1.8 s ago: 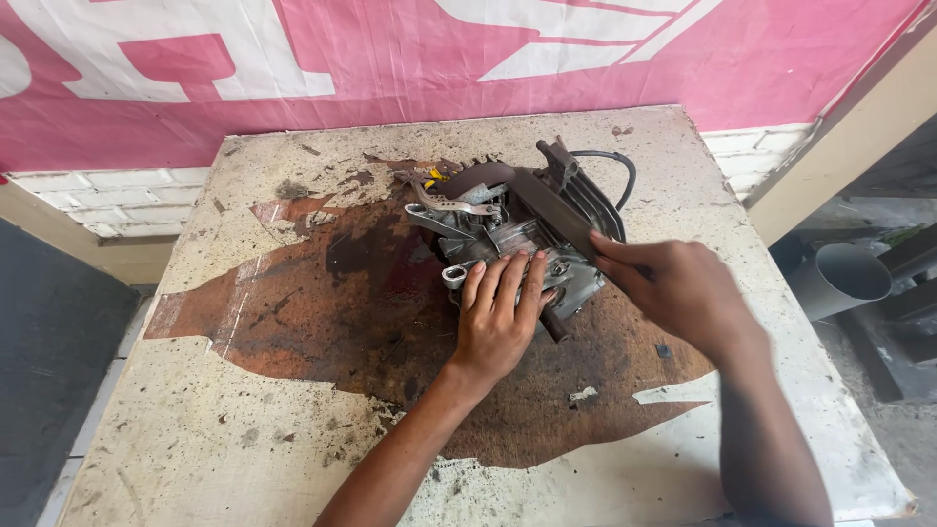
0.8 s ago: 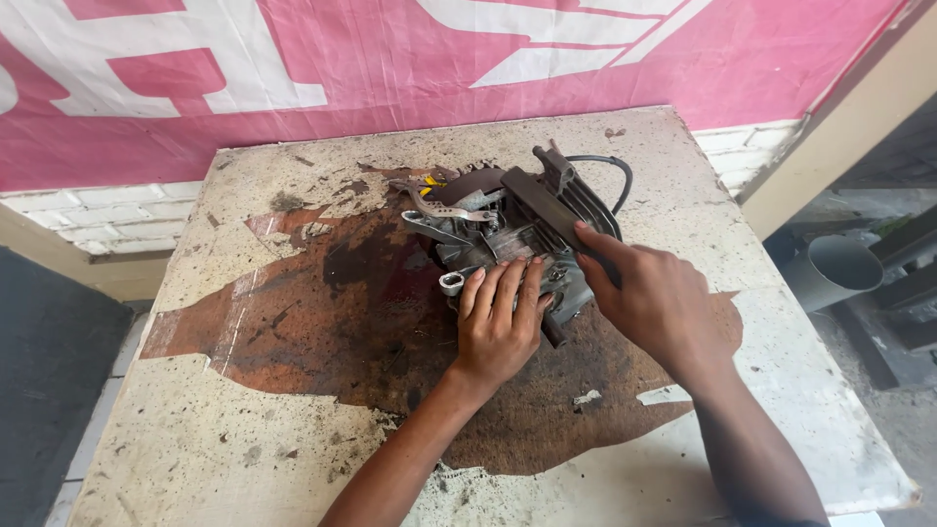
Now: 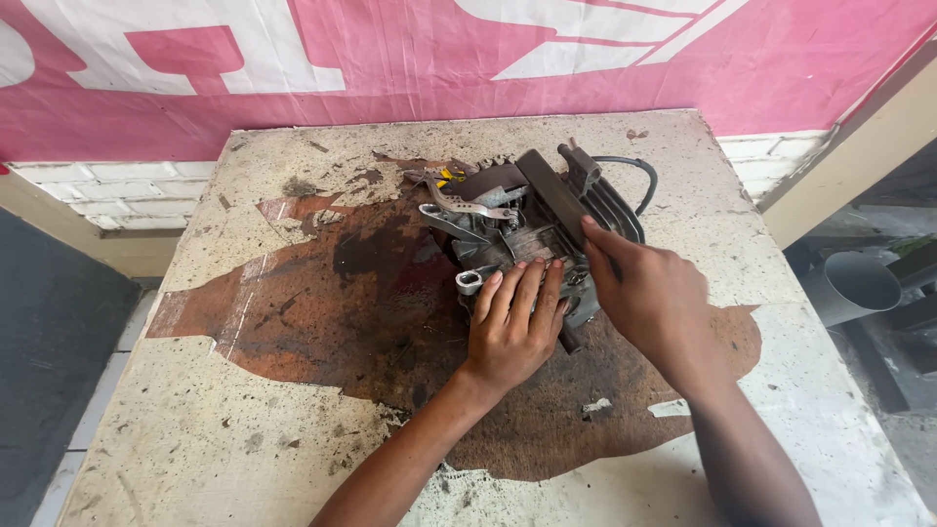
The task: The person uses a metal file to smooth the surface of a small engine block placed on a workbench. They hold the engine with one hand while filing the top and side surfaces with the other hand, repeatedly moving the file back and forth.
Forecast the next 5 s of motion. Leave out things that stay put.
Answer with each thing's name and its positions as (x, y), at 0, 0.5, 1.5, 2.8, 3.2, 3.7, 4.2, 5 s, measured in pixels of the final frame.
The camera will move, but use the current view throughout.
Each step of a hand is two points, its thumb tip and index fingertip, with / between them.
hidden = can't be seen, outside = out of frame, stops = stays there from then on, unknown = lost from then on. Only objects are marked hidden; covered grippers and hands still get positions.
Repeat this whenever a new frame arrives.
dark flat metal file: (571, 214) (569, 212) (565, 205) (564, 206) (558, 197) (561, 199) (656, 213) (576, 217)
right hand: (588, 254)/(587, 239) (590, 255)/(585, 240) (587, 246)/(580, 226) (580, 242)/(572, 225) (576, 241)/(569, 216) (581, 245)/(571, 222) (685, 273)/(681, 226) (588, 268)/(589, 231)

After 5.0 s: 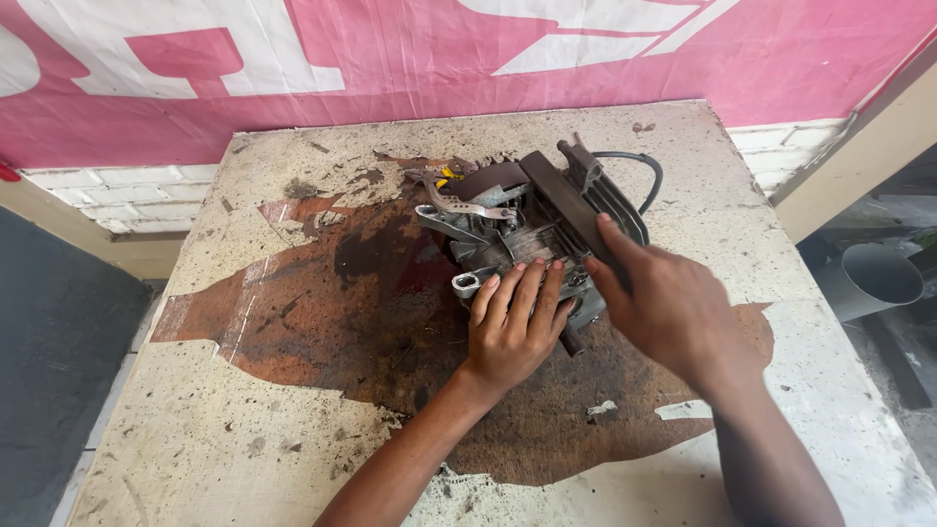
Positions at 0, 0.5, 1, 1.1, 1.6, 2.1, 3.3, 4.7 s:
dark flat metal file: (578, 217) (563, 207) (562, 205) (572, 219) (571, 221) (569, 216) (565, 211) (609, 220)
right hand: (591, 268)/(592, 231) (582, 262)/(579, 232) (585, 261)/(581, 230) (595, 281)/(591, 250) (595, 277)/(590, 243) (595, 269)/(584, 236) (575, 264)/(573, 240) (642, 292)/(637, 232)

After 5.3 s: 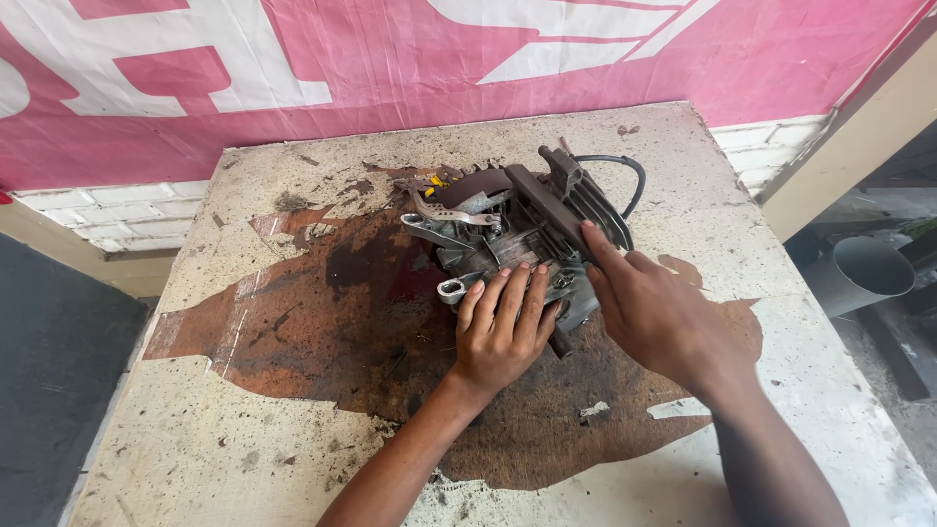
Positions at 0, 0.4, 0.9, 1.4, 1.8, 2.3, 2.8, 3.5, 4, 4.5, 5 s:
dark flat metal file: (564, 222) (551, 230) (548, 225) (536, 218) (533, 214) (535, 214) (545, 219) (612, 238) (592, 249) (570, 255) (566, 258)
right hand: (593, 276)/(584, 235) (589, 285)/(576, 241) (564, 281)/(558, 245) (556, 270)/(549, 232) (554, 266)/(549, 231) (557, 271)/(550, 234) (560, 272)/(561, 245) (655, 273)/(627, 240) (623, 278)/(614, 246) (592, 295)/(587, 257) (582, 300)/(575, 254)

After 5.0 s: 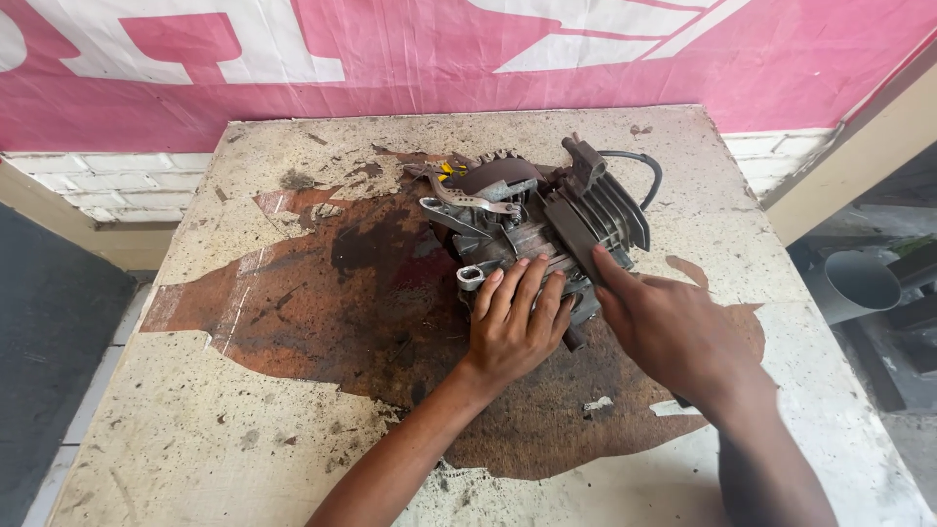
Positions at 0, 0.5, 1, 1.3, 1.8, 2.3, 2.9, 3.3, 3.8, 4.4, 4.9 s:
dark flat metal file: (587, 250) (582, 255) (603, 275) (594, 256) (643, 288) (606, 263) (654, 303) (623, 279) (611, 263) (613, 262) (675, 283)
left hand: (567, 295)/(556, 271) (567, 297)/(556, 266) (567, 296)/(558, 264) (572, 294)/(560, 264) (572, 294)/(561, 263) (570, 292)/(560, 261) (572, 295)/(561, 266) (578, 301)/(566, 270) (582, 299)/(560, 265) (589, 331)/(569, 321) (579, 325)/(561, 322)
right hand: (602, 292)/(596, 247) (593, 296)/(592, 263) (620, 313)/(607, 279) (604, 281)/(602, 253) (661, 334)/(646, 278) (628, 296)/(604, 261) (681, 337)/(658, 301) (639, 316)/(625, 281) (626, 302)/(611, 266) (620, 294)/(619, 253) (676, 334)/(674, 275)

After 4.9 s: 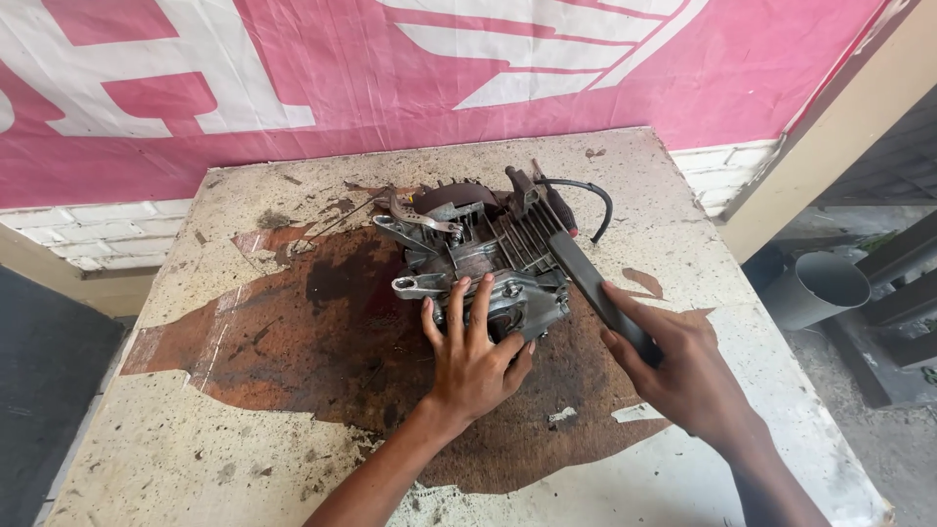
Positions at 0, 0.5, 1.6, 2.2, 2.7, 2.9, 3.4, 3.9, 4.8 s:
dark flat metal file: (602, 296) (587, 225) (511, 256) (496, 246) stops
left hand: (531, 341)/(517, 340) (525, 316)/(502, 278) (521, 308)/(484, 283) (528, 308)/(501, 282) (510, 309)/(504, 277) stops
right hand: (605, 343)/(602, 288) (594, 261)/(587, 207) (541, 293)/(534, 263) (510, 281)/(505, 259) (510, 288)/(506, 267) (503, 277)/(502, 259) (506, 284)/(503, 266) (508, 284)/(503, 260) (518, 284)/(509, 257)

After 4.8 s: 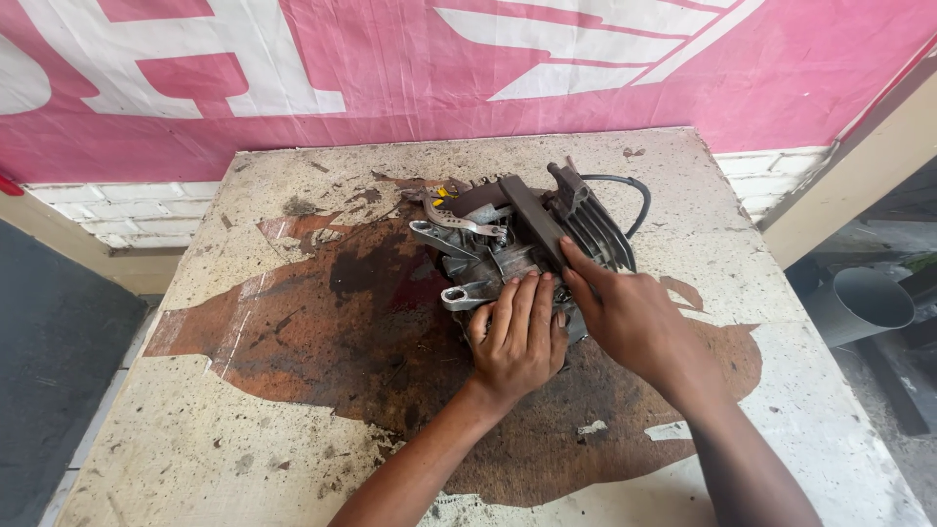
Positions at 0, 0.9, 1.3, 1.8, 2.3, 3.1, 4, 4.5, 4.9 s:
right hand: (572, 280)/(560, 250) (567, 274)/(555, 249) (555, 271)/(546, 243) (561, 276)/(553, 248) (577, 289)/(566, 258) (570, 280)/(559, 252) (570, 286)/(564, 250) (578, 286)/(567, 252) (566, 285)/(561, 246)

